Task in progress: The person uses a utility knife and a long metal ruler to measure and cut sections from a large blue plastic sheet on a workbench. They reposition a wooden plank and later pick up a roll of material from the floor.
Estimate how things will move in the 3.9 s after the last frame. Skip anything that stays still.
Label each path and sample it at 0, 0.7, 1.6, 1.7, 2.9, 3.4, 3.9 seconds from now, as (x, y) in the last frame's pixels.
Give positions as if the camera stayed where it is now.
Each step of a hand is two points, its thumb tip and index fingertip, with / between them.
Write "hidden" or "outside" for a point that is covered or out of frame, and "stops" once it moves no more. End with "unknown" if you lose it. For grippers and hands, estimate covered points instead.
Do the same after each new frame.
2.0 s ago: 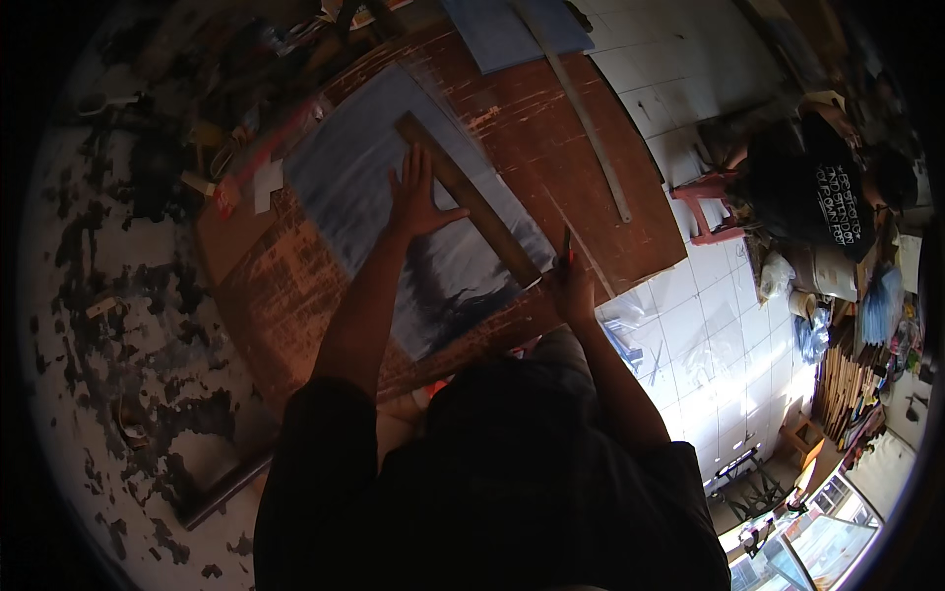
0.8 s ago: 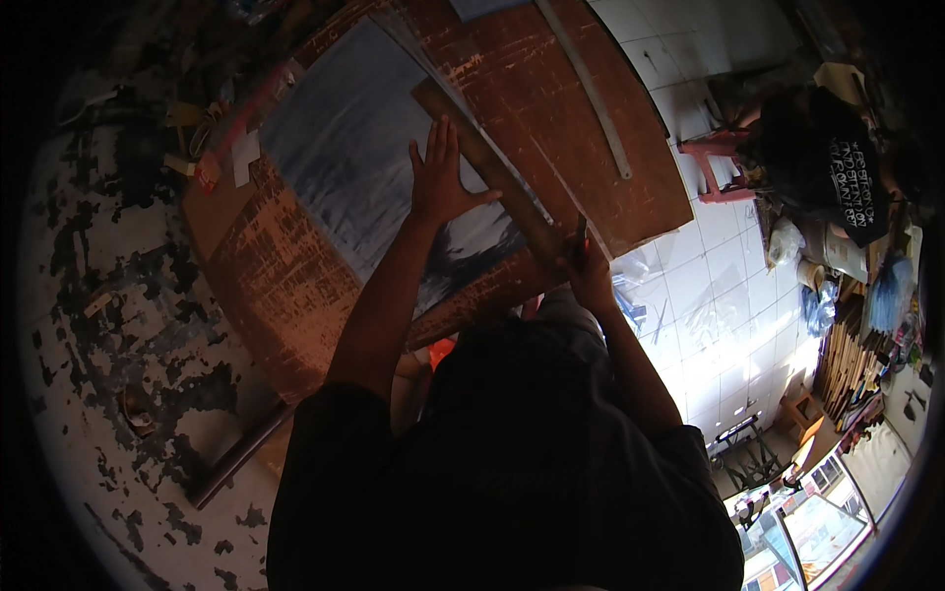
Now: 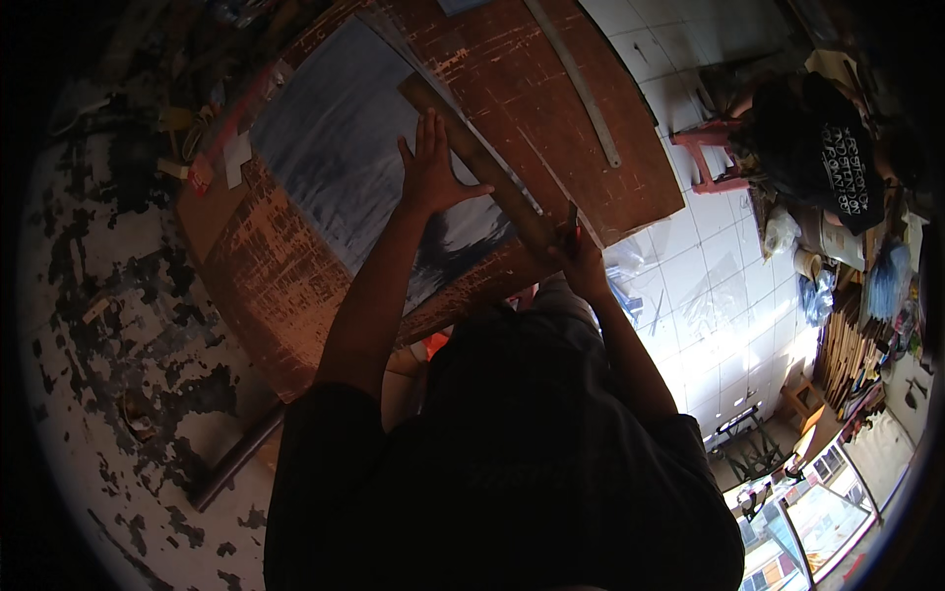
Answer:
red utility knife: (573, 225) (473, 128) (550, 222) (553, 222) (477, 129) (568, 249) (482, 128)
right hand: (555, 247)/(566, 230) (470, 146)/(472, 141) (543, 239)/(550, 227) (548, 240)/(558, 232) (476, 151)/(478, 144) (564, 255)/(576, 256) (479, 141)/(490, 141)

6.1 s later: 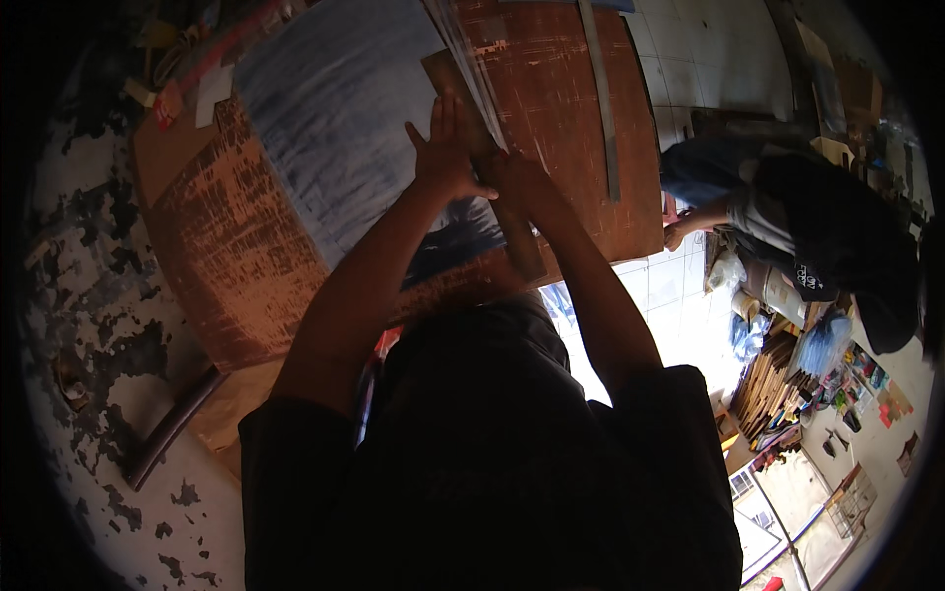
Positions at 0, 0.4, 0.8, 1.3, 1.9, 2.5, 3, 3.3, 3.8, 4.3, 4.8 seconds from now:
red utility knife: (505, 155) (547, 266) (521, 163) (496, 131) (546, 266) (493, 126) (484, 121) (513, 189) (548, 269) (491, 135) (491, 140)
right hand: (493, 180)/(499, 171) (546, 277)/(552, 275) (517, 165)/(526, 177) (481, 140)/(495, 144) (548, 278)/(550, 277) (485, 136)/(489, 141) (480, 150)/(479, 142) (502, 214)/(510, 206) (551, 282)/(551, 278) (478, 147)/(490, 149) (479, 172)/(482, 159)

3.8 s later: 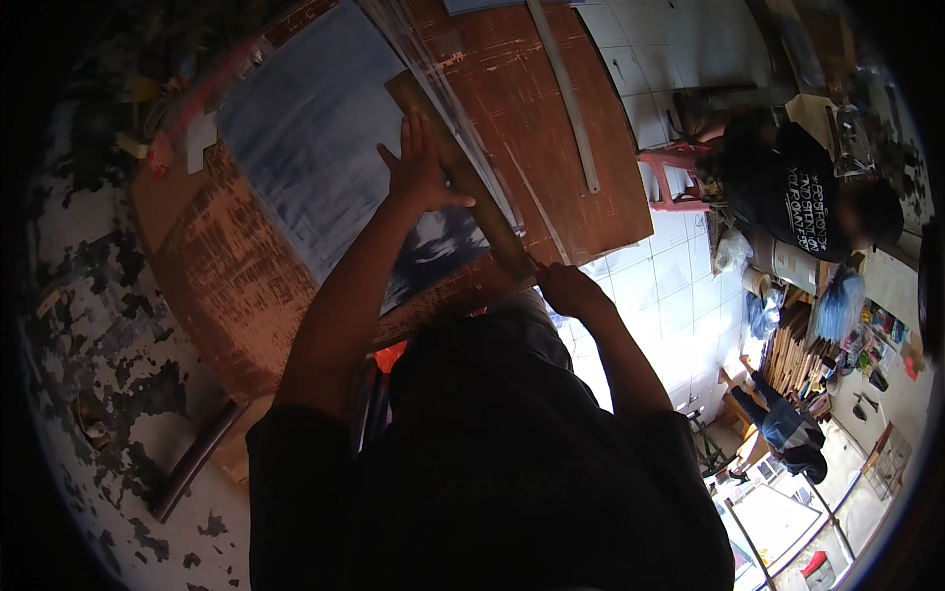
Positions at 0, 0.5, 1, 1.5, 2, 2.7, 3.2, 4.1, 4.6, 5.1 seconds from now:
red utility knife: (537, 269) (460, 146) (461, 151) (536, 269) (466, 148) (454, 139) (523, 250) (453, 139) (461, 151) (530, 267)
right hand: (542, 281)/(543, 277) (449, 159)/(463, 160) (453, 183)/(456, 170) (538, 282)/(537, 275) (451, 161)/(467, 161) (450, 173)/(452, 159) (527, 277)/(525, 259) (447, 161)/(453, 154) (458, 184)/(456, 172) (535, 280)/(533, 273)

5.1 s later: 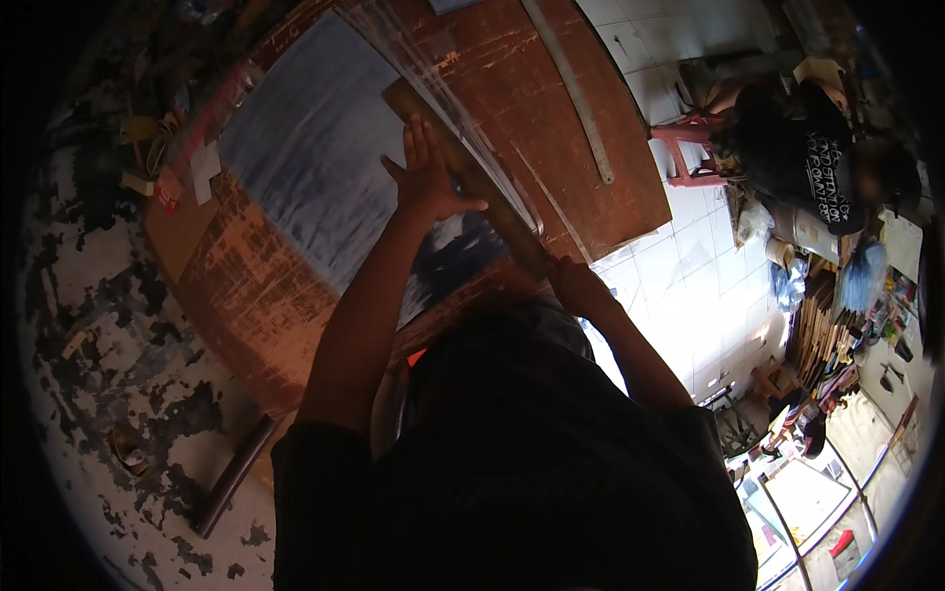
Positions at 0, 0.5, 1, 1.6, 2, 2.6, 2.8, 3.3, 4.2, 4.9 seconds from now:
red utility knife: (551, 262) (464, 146) (446, 127) (551, 266) (545, 209) (617, 130) (767, 186) (737, 318) (570, 218) (676, 253)
wide brown ruler: (470, 174) (468, 177) (468, 179) (471, 175) (461, 181) (430, 189) stops
bunch of clear plastic strips: (468, 134) (468, 134) (468, 134) (468, 134) (491, 152) (566, 131) (717, 144) (715, 298) hidden hidden
single thin clear plastic strip: (551, 199) (551, 199) (551, 199) (551, 199) (551, 199) (551, 199) (551, 199) (551, 199) (562, 225) (666, 281)
left hand: (482, 208)/(427, 123) (481, 211)/(429, 124) (482, 213)/(432, 128) (482, 207)/(428, 122) (471, 211)/(419, 132) (438, 222)/(376, 189) (437, 219)/(377, 188) (431, 220)/(377, 191) (412, 288)/(363, 286) (375, 292)/(338, 304)
right hand: (556, 275)/(554, 267) (462, 158)/(473, 161) (443, 160)/(448, 150) (556, 276)/(556, 266) (528, 226)/(543, 198) (606, 153)/(601, 145) (740, 207)/(736, 201) (727, 333)/(731, 334) (580, 229)/(582, 207) (669, 268)/(678, 264)

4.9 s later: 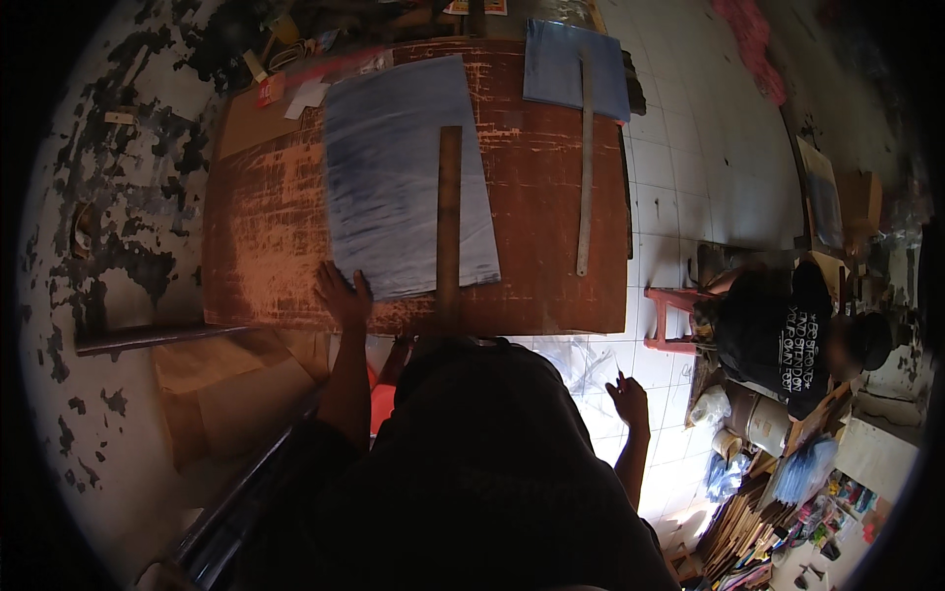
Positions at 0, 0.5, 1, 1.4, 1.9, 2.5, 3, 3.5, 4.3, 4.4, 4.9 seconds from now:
red utility knife: (620, 377) (465, 291) (497, 287) (531, 329) (554, 314) (544, 289) (502, 273) (477, 298) (550, 264) stops
wide brown ruler: (449, 225) (454, 222) (471, 215) (507, 246) (539, 234) (543, 214) (543, 225) stops
large stack of blue plastic sheets: (408, 177) (408, 177) (408, 177) (408, 177) (408, 177) (408, 177) (408, 175) (387, 189) (387, 197) stops
left hand: (358, 271)/(325, 261) (362, 270)/(330, 257) (358, 268)/(330, 242) (357, 193)/(345, 169) (380, 183)/(356, 158) (380, 254)/(368, 218) (368, 257)/(348, 231) (363, 280)/(328, 263) (417, 318)/(369, 282) (413, 321)/(369, 285) (409, 323)/(367, 287)
right hand: (608, 387)/(618, 388) (455, 303)/(469, 299) (467, 302)/(495, 298) (502, 336)/(529, 339) (527, 317)/(554, 321) (535, 296)/(552, 291) (489, 282)/(506, 273) (462, 314)/(470, 289) (536, 282)/(560, 269) stops

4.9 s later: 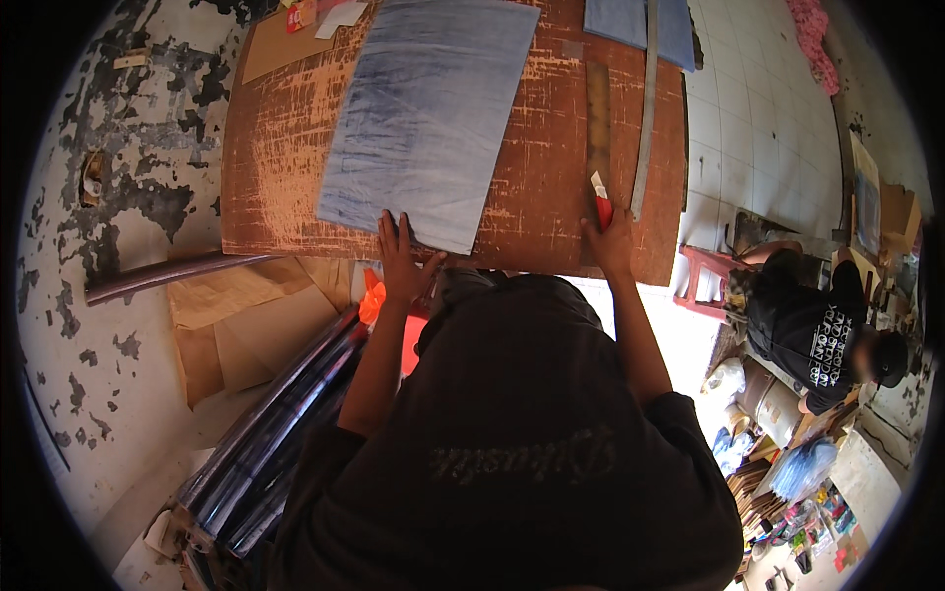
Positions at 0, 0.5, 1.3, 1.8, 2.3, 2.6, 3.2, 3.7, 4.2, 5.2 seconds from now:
red utility knife: (602, 204) (600, 206) (585, 208) (584, 209) (583, 208) (583, 208) (584, 208) (584, 208) (583, 209) (579, 229)
left hand: (445, 253)/(402, 213) (476, 216)/(434, 177) (483, 168)/(450, 108) (481, 164)/(451, 106) (474, 160)/(452, 105) (472, 160)/(452, 105) (467, 158)/(451, 106) (468, 155)/(455, 106) (464, 153)/(456, 105) (447, 156)/(449, 110)
right hand: (584, 220)/(611, 206) (585, 221)/(610, 211) (578, 222)/(603, 212) (579, 223)/(601, 213) (579, 221)/(603, 214) (580, 222)/(602, 212) (580, 222)/(602, 213) (580, 222)/(601, 211) (579, 221)/(603, 208) (460, 261)/(446, 246)

